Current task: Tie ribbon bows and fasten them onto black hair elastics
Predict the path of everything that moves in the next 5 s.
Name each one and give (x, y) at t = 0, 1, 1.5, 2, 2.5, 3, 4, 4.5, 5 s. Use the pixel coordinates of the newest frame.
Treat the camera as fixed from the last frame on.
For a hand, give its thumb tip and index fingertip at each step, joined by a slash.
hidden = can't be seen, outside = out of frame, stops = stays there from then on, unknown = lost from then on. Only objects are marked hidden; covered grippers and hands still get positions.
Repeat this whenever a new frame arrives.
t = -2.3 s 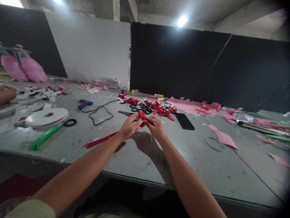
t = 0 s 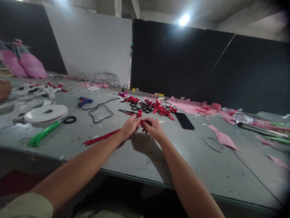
red ribbon bow: (140, 118) (140, 117) (142, 122) (140, 118) (143, 118) (147, 118) (159, 100) (162, 87) (151, 113)
left hand: (142, 118)/(142, 119) (141, 116)/(143, 116) (144, 120)/(145, 117) (145, 119)/(145, 125) (144, 122)/(141, 127) (145, 121)/(144, 128) (154, 107)/(150, 114) (142, 102)/(142, 101) (139, 111)/(139, 111)
right hand: (142, 121)/(141, 123) (141, 121)/(140, 124) (147, 117)/(144, 118) (144, 120)/(142, 118) (143, 120)/(142, 123) (145, 119)/(144, 123) (158, 95)/(159, 99) (159, 85)/(160, 90) (150, 113)/(150, 115)

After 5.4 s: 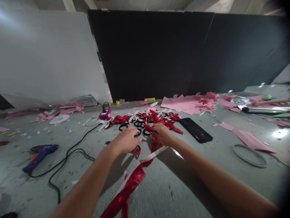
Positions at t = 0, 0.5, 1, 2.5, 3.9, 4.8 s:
red ribbon bow: (151, 131) (152, 130) (152, 127) (159, 188) stops
black hair elastics: (137, 133) (139, 131) (137, 131) (134, 120) (139, 113) (140, 120)
red utility knife: (130, 148) (130, 148) (130, 148) (133, 150) (151, 117) (152, 120)
left hand: (141, 138)/(141, 134) (144, 134)/(145, 132) (139, 128)/(140, 129) (134, 117)/(136, 120) (135, 116)/(136, 116) (139, 119)/(139, 119)
right hand: (151, 133)/(151, 135) (151, 131)/(153, 135) (150, 129)/(153, 133) (140, 156)/(139, 150) (153, 122)/(151, 112) (153, 125)/(152, 116)

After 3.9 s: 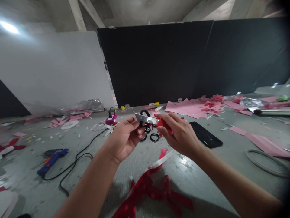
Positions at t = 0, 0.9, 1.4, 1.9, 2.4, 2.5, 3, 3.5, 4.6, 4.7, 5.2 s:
black hair elastics: (145, 118) (146, 125) (144, 125) (143, 125) (145, 126) (148, 129) (153, 133) (153, 135) (151, 130) (150, 130) (138, 124)
red utility knife: (156, 122) (157, 125) (163, 119) (164, 118) (174, 109) (169, 114) (164, 122) (164, 123) (171, 114) (169, 112) (160, 123)
left hand: (141, 121)/(142, 121) (145, 123)/(145, 124) (143, 120)/(144, 124) (143, 119)/(143, 123) (144, 120)/(144, 125) (148, 123)/(148, 130) (156, 129)/(154, 135) (157, 128)/(154, 137) (162, 131)/(160, 133) (162, 131)/(159, 137) (147, 123)/(141, 128)
right hand: (158, 126)/(156, 117) (159, 129)/(157, 120) (165, 124)/(168, 120) (167, 122)/(169, 119) (171, 112)/(174, 117) (161, 123)/(165, 120) (158, 130)/(162, 138) (159, 130)/(164, 138) (162, 126)/(170, 132) (160, 126)/(169, 133) (160, 127)/(161, 126)

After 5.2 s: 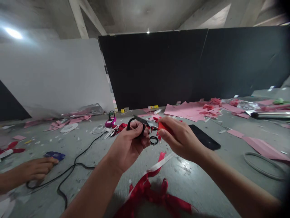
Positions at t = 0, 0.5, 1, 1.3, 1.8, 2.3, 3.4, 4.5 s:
black hair elastics: (136, 127) (134, 125) (137, 128) (138, 129) (138, 130) (140, 130) (140, 132) (148, 133)
red utility knife: (156, 126) (156, 127) (161, 126) (158, 130) (159, 131) (159, 132) (161, 133) (161, 124)
left hand: (144, 126)/(139, 131) (141, 128)/(138, 130) (146, 128)/(141, 136) (145, 132)/(138, 137) (147, 134)/(138, 138) (146, 136)/(139, 138) (144, 138)/(139, 143) (157, 137)/(155, 135)
right hand: (157, 130)/(159, 129) (157, 133)/(164, 130) (161, 131)/(167, 128) (159, 137)/(164, 133) (160, 136)/(166, 132) (161, 137)/(166, 133) (163, 138)/(169, 135) (156, 132)/(158, 139)

